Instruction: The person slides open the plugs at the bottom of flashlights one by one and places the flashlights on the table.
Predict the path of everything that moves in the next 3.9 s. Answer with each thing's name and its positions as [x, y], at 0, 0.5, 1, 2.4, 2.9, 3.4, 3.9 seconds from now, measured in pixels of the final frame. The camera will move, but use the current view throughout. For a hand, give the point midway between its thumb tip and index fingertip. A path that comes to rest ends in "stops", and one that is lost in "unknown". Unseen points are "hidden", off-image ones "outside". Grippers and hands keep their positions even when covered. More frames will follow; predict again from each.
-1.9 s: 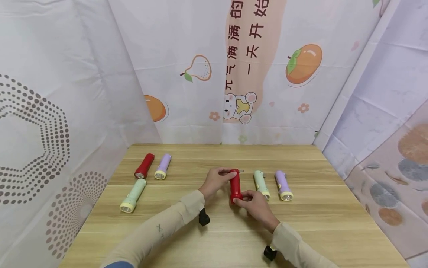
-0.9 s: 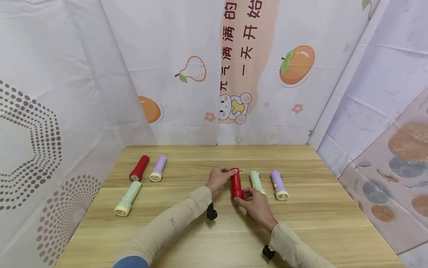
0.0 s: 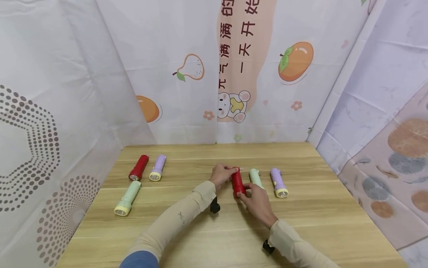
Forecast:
left hand: [235, 171] [236, 174] [235, 175] [221, 195] [219, 206] [209, 198] [189, 185]
right hand: [239, 192] [239, 192] [239, 191] [236, 207] [231, 212] [224, 209] [211, 204]

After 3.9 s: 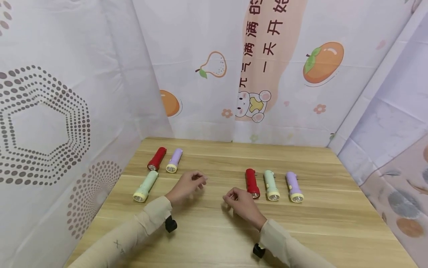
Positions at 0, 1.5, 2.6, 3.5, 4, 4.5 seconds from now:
left hand: [204, 180] [173, 150] [172, 149] [171, 150] [173, 151] [175, 150]
right hand: [223, 200] [192, 188] [180, 170] [170, 169] stops

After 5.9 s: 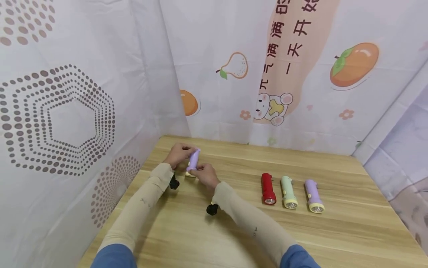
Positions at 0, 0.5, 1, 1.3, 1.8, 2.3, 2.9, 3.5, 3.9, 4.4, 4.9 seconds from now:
purple flashlight: [193, 162] [204, 168] [215, 178] [220, 183] [229, 189] [230, 190] [230, 191] [229, 195] [231, 201] stops
left hand: [194, 150] [203, 156] [213, 165] [219, 170] [227, 176] [228, 176] [229, 176] [228, 183] [231, 192] stops
right hand: [188, 171] [201, 179] [212, 190] [218, 196] [226, 203] [228, 203] [229, 204] [228, 208] stops

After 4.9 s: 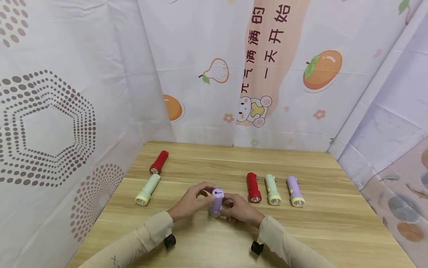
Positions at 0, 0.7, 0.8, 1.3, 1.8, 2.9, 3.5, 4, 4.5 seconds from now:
purple flashlight: [217, 202] [217, 202] [217, 203] [217, 203] [217, 203] [217, 202] [218, 202] [219, 199] [221, 192]
left hand: [216, 195] [216, 193] [216, 193] [216, 193] [217, 193] [216, 195] [218, 198] [220, 191] [220, 181]

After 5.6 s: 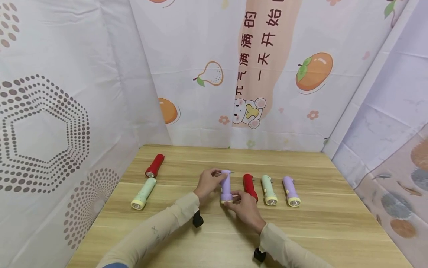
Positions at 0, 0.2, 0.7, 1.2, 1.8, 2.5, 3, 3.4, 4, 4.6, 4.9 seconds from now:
left hand: [224, 174] [225, 173] [225, 173] [227, 174] [229, 178] [228, 178] [223, 177] [218, 188] [214, 203] [208, 203] [197, 196]
right hand: [226, 201] [227, 200] [227, 198] [228, 197] [229, 197] [229, 197] [232, 193] [237, 194] [239, 207] [235, 210] [228, 211]

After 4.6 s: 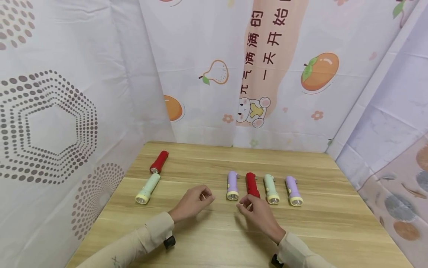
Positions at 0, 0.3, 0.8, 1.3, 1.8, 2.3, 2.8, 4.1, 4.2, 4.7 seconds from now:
left hand: [211, 199] [200, 192] [176, 178] [156, 171] [146, 174] [148, 174] [150, 177] [148, 176] stops
right hand: [237, 207] [230, 207] [211, 206] [196, 208] [178, 209] [160, 209] [149, 207] [142, 201] stops

